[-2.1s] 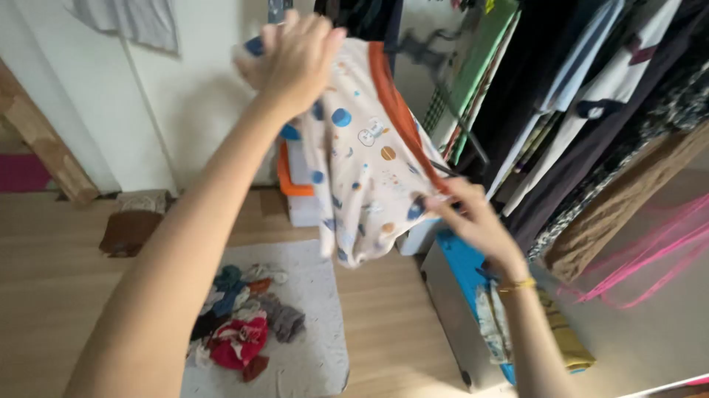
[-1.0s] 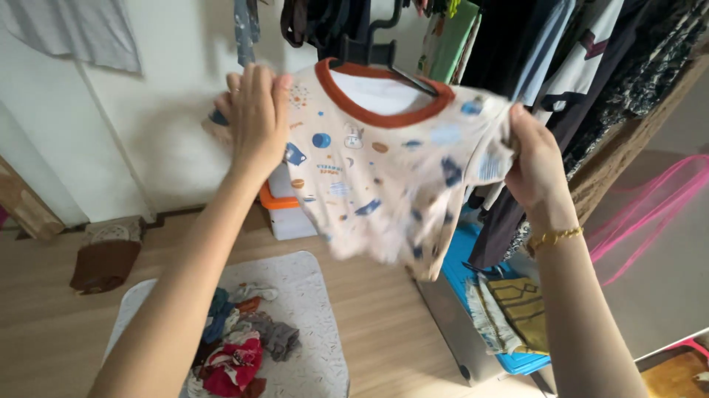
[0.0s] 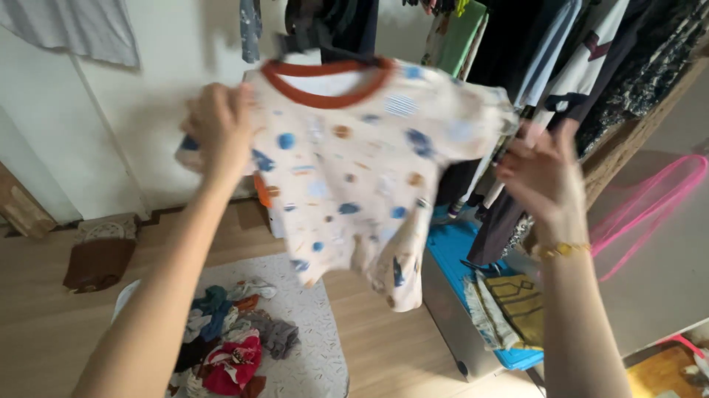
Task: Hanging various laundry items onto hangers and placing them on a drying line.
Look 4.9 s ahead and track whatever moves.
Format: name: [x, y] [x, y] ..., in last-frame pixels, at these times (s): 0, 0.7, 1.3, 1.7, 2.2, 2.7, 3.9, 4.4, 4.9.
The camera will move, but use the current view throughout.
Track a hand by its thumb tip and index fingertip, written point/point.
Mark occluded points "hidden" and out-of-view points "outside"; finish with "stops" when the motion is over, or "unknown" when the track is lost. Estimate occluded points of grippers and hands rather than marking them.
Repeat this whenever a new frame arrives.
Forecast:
cream printed baby shirt with rust collar: [349, 177] [318, 107] [406, 91] [383, 82] [430, 102] [392, 18] outside outside outside
small black hanger: [305, 40] [308, 7] [369, 16] [390, 5] outside outside outside stops
left hand: [252, 91]/[239, 101] [253, 61]/[243, 74] [296, 47]/[279, 56] [321, 43]/[306, 43] [363, 65]/[371, 44] [345, 64]/[339, 40] [337, 83]/[328, 63] [268, 145]/[249, 118] [220, 232]/[204, 212]
right hand: [576, 121]/[535, 138] [441, 96]/[451, 108] [487, 64]/[506, 39] [467, 96]/[468, 95] [488, 67]/[502, 67] outside/[428, 3] [371, 4]/[375, 4] [302, 103]/[307, 107] [245, 216]/[247, 200]

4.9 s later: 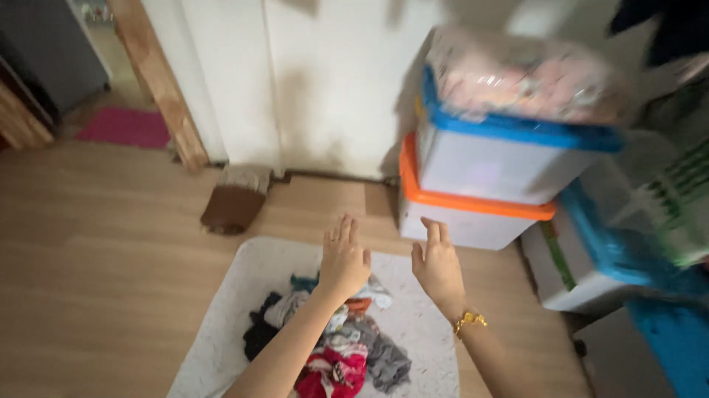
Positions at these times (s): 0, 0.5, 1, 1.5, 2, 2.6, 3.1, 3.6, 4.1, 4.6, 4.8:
pink and white Paris-print pillowcase: [333, 371] [333, 371] [355, 376] [368, 322] [477, 288] hidden hidden hidden hidden hidden hidden
left hand: [368, 255]/[353, 221] [340, 358]/[331, 338] outside [359, 354]/[338, 326] [483, 197]/[475, 180] outside unknown
right hand: [416, 246]/[424, 220] [394, 358]/[397, 345] outside/[339, 396] [397, 308]/[395, 311] [502, 185]/[497, 183] unknown

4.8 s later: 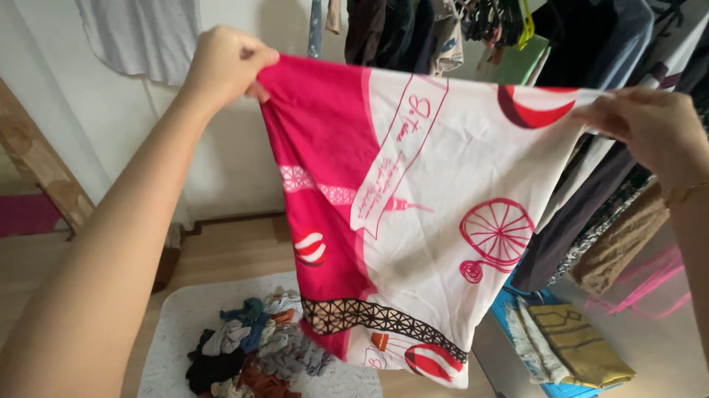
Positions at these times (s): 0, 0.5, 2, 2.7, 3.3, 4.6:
pink and white Paris-print pillowcase: [399, 210] [374, 157] [419, 216] [399, 202] [397, 274] [489, 157]
left hand: [278, 56]/[273, 63] [222, 57]/[208, 48] [374, 134]/[357, 87] [358, 98]/[342, 81] [366, 213]/[372, 217] [475, 89]/[471, 95]

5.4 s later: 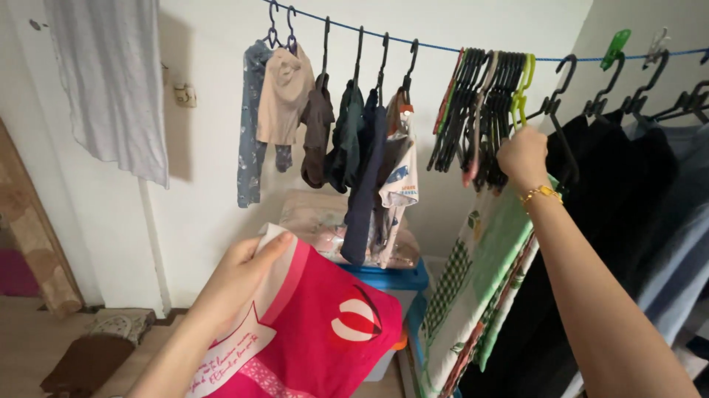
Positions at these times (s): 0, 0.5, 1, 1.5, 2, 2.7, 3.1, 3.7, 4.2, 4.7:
pink and white Paris-print pillowcase: [305, 332] [317, 323] [298, 341] [285, 337] [271, 366] [268, 388] [320, 375] outside outside outside
large black hanger: hidden [519, 98] [593, 132] [436, 325] outside [312, 379] [357, 322] [383, 307] [405, 339] [455, 359]
left hand: [285, 238]/[299, 253] [283, 235]/[296, 250] [259, 238]/[279, 245] [225, 212]/[247, 230] [210, 246]/[236, 258] [221, 276]/[234, 273] [213, 335]/[210, 301] [247, 351]/[271, 354] [243, 394]/[265, 389] outside/[281, 384]
right hand: [508, 139]/[516, 139] [527, 129]/[528, 133] [602, 235]/[586, 268] unknown

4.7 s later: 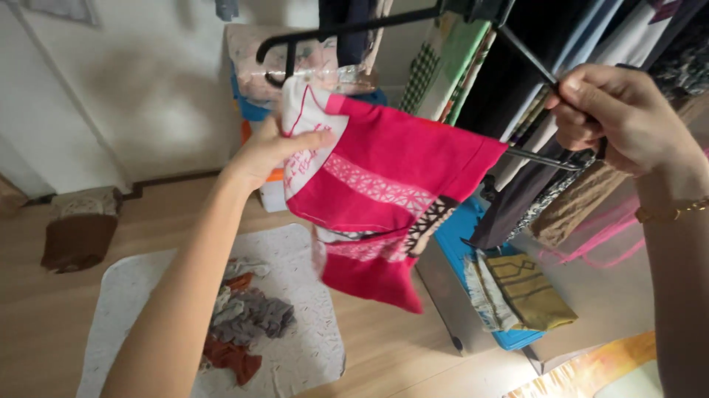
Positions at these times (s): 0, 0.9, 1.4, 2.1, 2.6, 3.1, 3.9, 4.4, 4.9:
pink and white Paris-print pillowcase: [382, 188] [437, 134] [430, 62] [417, 29] [437, 9] [442, 13] stops
large black hanger: [474, 9] outside outside outside outside outside hidden hidden hidden
left hand: [325, 135]/[322, 114] [406, 92]/[400, 91] [385, 93]/[381, 94] [382, 91]/[377, 91] [377, 103]/[373, 104] [346, 122]/[341, 121] [203, 187]/[179, 159] [195, 271]/[181, 257] [201, 319]/[190, 312]
right hand: [579, 77]/[566, 102] [504, 46]/[495, 52] outside outside outside outside [260, 157]/[266, 138] [241, 254]/[243, 240] [214, 292]/[213, 279]

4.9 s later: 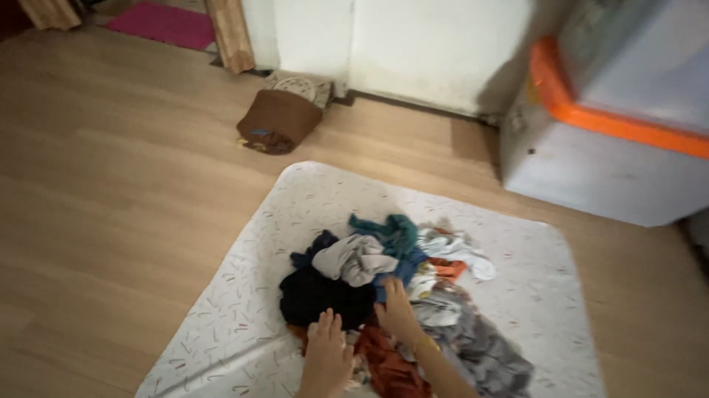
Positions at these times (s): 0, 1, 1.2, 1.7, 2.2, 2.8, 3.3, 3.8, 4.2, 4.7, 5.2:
pale lavender shorts: [353, 259] [480, 168] outside hidden hidden hidden hidden hidden hidden hidden hidden
left hand: [350, 342]/[337, 317] [379, 242]/[376, 240] [503, 17]/[485, 12] unknown
right hand: [378, 302]/[384, 280] [483, 114]/[483, 126] outside unknown

